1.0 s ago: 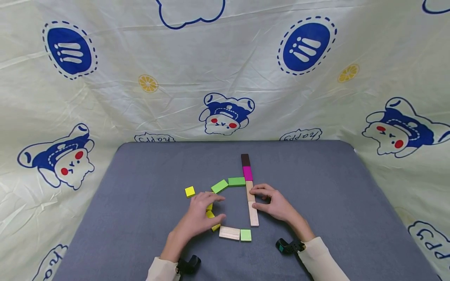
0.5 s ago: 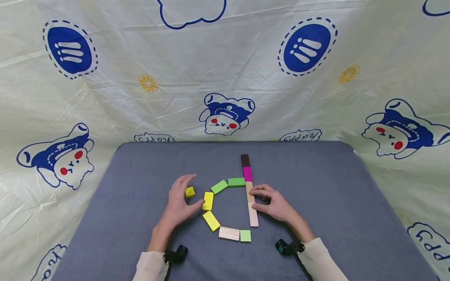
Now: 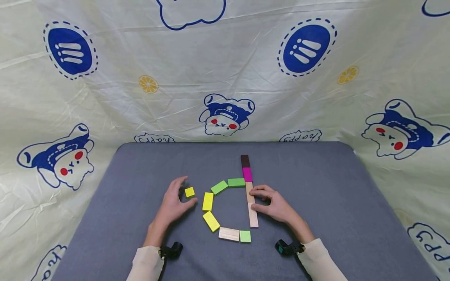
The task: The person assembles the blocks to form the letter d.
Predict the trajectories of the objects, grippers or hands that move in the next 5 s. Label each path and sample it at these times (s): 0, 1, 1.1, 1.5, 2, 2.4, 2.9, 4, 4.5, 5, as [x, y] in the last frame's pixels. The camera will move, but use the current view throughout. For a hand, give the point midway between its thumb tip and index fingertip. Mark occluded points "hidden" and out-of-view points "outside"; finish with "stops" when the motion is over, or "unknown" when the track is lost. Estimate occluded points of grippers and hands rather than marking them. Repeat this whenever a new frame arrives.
small yellow cube block: [190, 192] [189, 192] [189, 192] [196, 194] [202, 198] [211, 201] [228, 212] [252, 233] [257, 234] [257, 234]
left hand: [200, 187] [199, 192] [199, 192] [205, 194] [212, 198] [220, 201] [237, 212] [261, 233] [264, 234] [264, 234]

